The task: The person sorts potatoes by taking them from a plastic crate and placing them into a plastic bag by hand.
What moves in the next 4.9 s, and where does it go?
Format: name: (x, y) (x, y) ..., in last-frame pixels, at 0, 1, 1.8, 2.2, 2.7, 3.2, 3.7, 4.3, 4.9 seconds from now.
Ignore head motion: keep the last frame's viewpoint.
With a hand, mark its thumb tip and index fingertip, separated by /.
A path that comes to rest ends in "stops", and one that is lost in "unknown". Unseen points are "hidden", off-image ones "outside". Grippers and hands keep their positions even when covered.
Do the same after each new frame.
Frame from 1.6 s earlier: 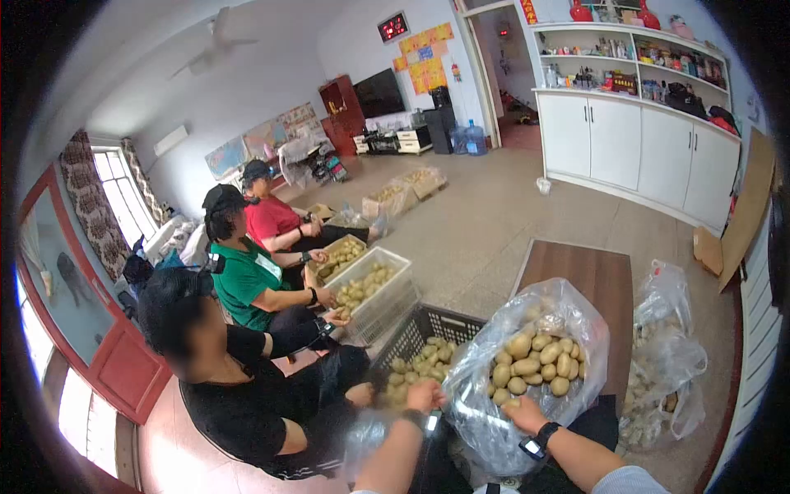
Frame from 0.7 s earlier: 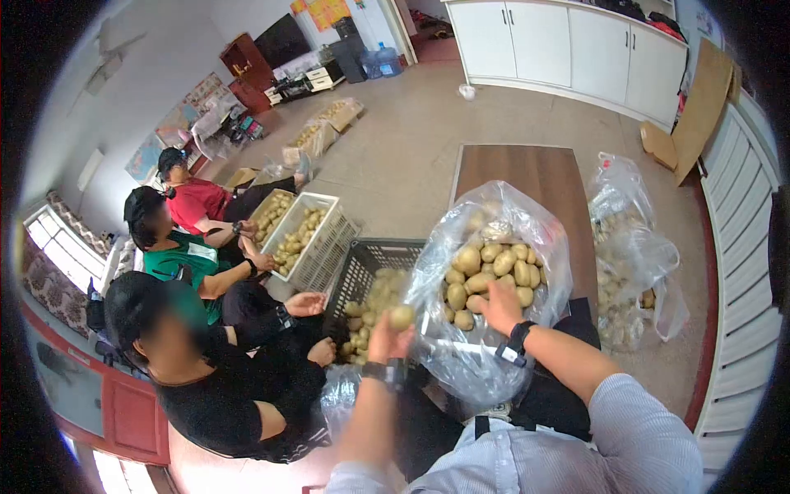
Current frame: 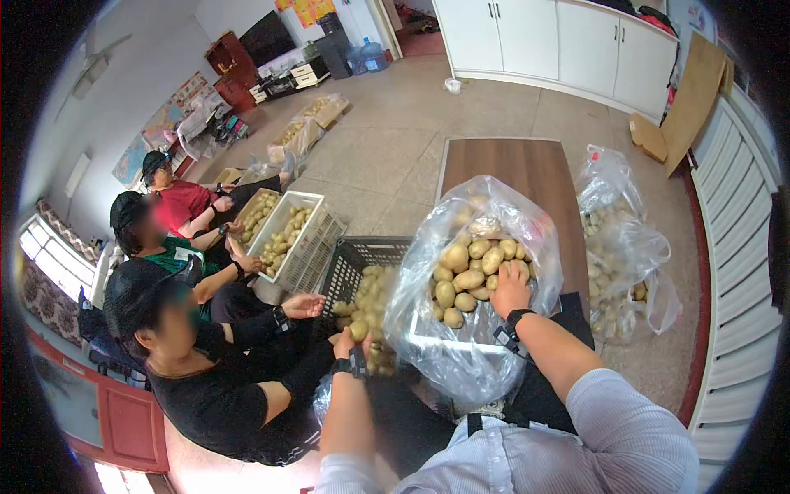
yellow potato: (516, 268) (507, 294) (487, 303) (438, 321) (416, 329) hidden hidden hidden hidden
left hand: (344, 327)/(351, 324) (356, 320)/(360, 319) (361, 317)/(366, 315) (400, 316)/(405, 317) (413, 319)/(418, 321) (363, 319)/(368, 320) (352, 334)/(354, 333) (354, 336)/(362, 336) (360, 318)/(363, 320)
right hand: (494, 294)/(503, 267) (493, 310)/(493, 296) (483, 314)/(488, 295) (435, 329)/(440, 315) (444, 332)/(440, 321) (498, 319)/(500, 306) (486, 333)/(489, 317) (482, 315)/(483, 314) (474, 318)/(474, 327)

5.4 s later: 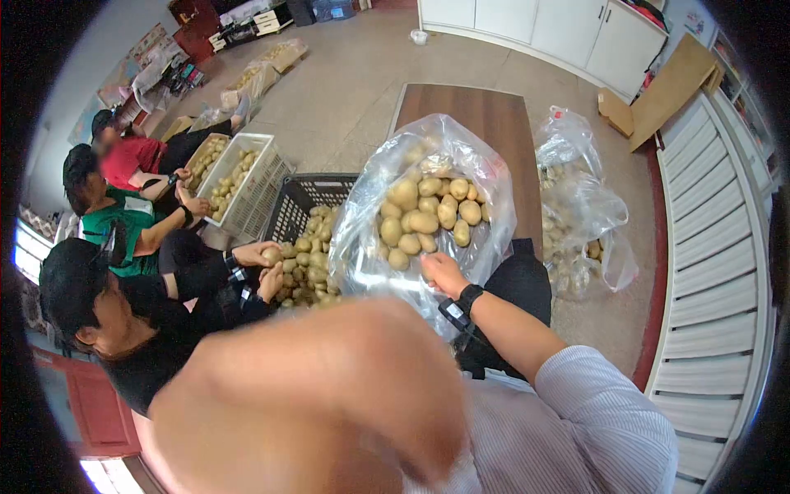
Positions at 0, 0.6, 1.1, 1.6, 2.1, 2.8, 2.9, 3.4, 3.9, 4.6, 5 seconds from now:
round yellow potato: hidden hidden hidden hidden hidden hidden hidden (419, 279) (387, 289) (302, 267) (301, 271)

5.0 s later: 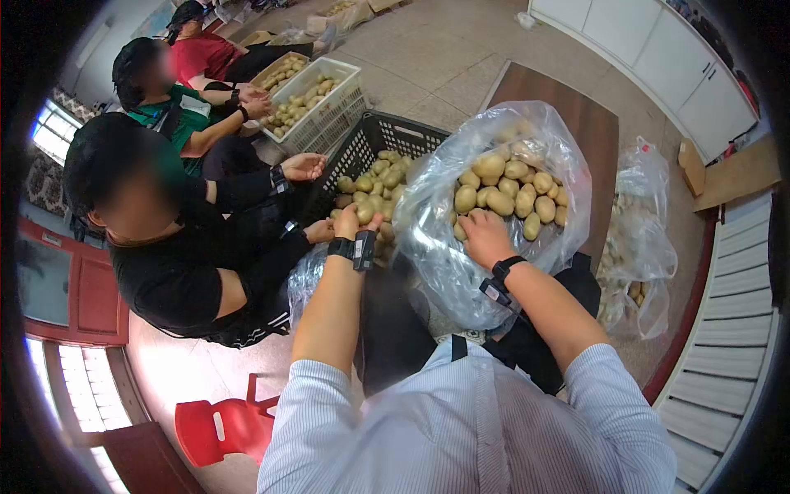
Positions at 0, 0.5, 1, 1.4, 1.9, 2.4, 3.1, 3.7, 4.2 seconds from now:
yellow potato: (462, 230) (465, 236) hidden hidden hidden (473, 244) (436, 238) (380, 209) hidden
yellow potato: (470, 241) (470, 241) (470, 241) (470, 241) (470, 241) (470, 241) (470, 241) (514, 234) hidden
left hand: (356, 202)/(360, 202) (364, 222)/(362, 214) (362, 203)/(363, 206) (370, 203)/(374, 202) (380, 203)/(381, 201) (408, 207)/(408, 209) (433, 221)/(437, 228) (373, 199)/(382, 203) (367, 223)/(361, 214)
right hand: (473, 235)/(464, 221) (470, 240)/(464, 232) (485, 253)/(476, 242) (486, 257)/(475, 245) (485, 255)/(477, 243) (480, 255)/(476, 235) (433, 243)/(438, 233) (495, 250)/(492, 237) (497, 256)/(491, 241)

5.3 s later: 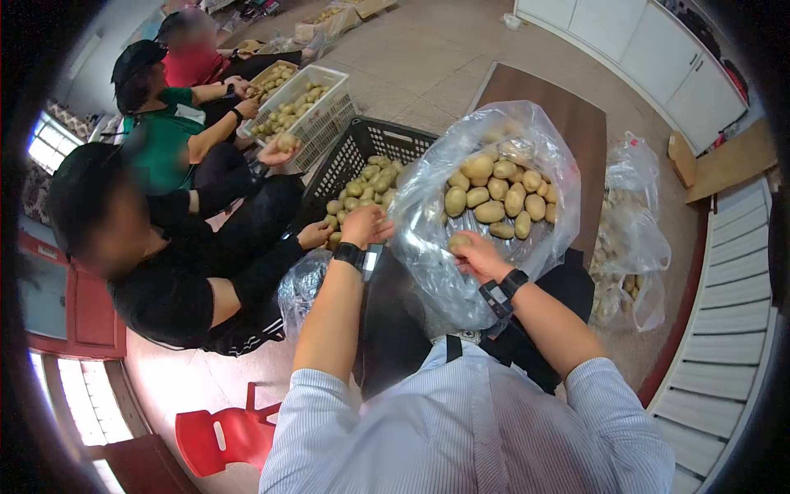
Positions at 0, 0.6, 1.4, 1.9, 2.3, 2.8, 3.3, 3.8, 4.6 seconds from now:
yellow potato: (459, 243) (420, 225) (381, 214) (366, 219) hidden hidden hidden hidden hidden
large oval yellow potato: (490, 211) (490, 211) (489, 209) (484, 218) hidden hidden hidden (476, 247) (421, 231)
left hand: (376, 207)/(380, 209) (413, 213)/(421, 219) (370, 201)/(378, 204) (358, 205)/(364, 210) (359, 231)/(347, 224) (354, 234)/(347, 235) (362, 217)/(360, 223) (363, 209)/(368, 210) (408, 211)/(412, 215)
right hand: (454, 248)/(451, 237) (419, 228)/(419, 222) (480, 227)/(487, 206) (489, 230)/(487, 216) (487, 232)/(484, 220) (486, 239)/(482, 225) (481, 251)/(476, 241) (484, 259)/(474, 243) (434, 223)/(430, 226)

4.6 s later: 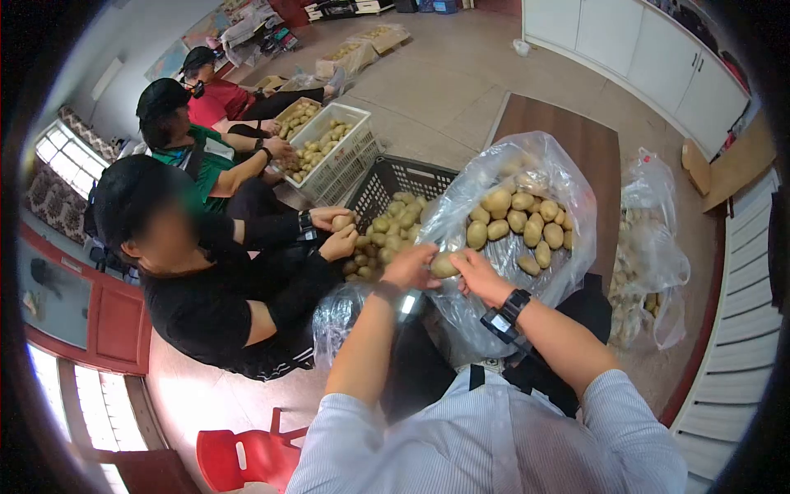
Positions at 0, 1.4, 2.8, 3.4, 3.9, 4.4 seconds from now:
small oblong yellow potato: (528, 264) hidden (460, 269) (457, 262) (424, 247) (405, 245)
large oval yellow potato: (533, 231) (533, 231) (533, 231) (533, 231) (535, 228) (525, 247)
left hand: (432, 246)/(436, 250) (375, 247)/(380, 247) (420, 243)/(424, 247) (436, 253)/(436, 251) (417, 239)/(421, 238) (395, 240)/(397, 235)
right hand: (455, 257)/(452, 260) (519, 279)/(518, 271) (460, 271)/(456, 263) (466, 269)/(472, 259) (526, 249)/(533, 224) (520, 262)/(515, 251)

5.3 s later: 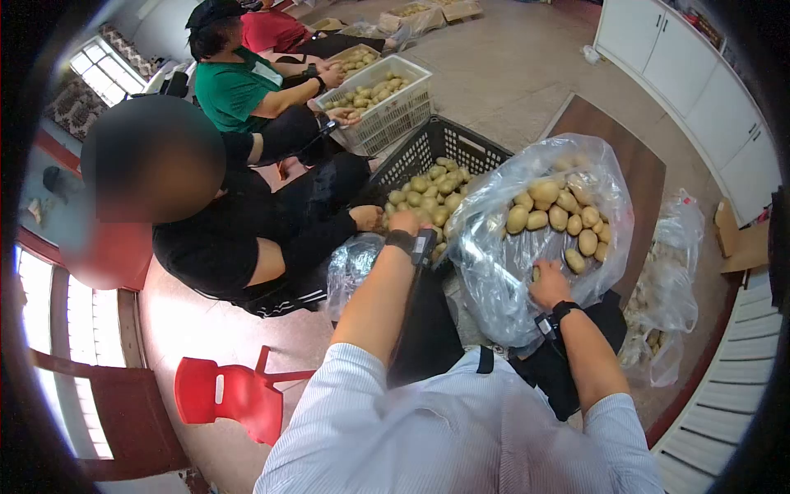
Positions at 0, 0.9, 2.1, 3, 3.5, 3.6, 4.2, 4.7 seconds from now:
large oval yellow potato: (538, 272) (493, 246) (453, 212) hidden hidden hidden hidden hidden
oblong yellow potato: (575, 261) (575, 261) hidden (550, 261) (531, 265) (527, 261) (488, 246) (445, 209)
left hand: (422, 224)/(408, 224) (484, 222)/(484, 224) (443, 199)/(452, 204) (409, 222)/(406, 223) (428, 203)/(430, 204) (441, 206)/(443, 206) (492, 229)/(498, 234) (438, 198)/(443, 200)
right hand: (536, 284)/(539, 263) (498, 246)/(490, 247) (564, 264)/(572, 251) (549, 276)/(549, 263) (529, 269)/(534, 259) (525, 263)/(530, 256) (502, 236)/(499, 233) (537, 250)/(540, 250)

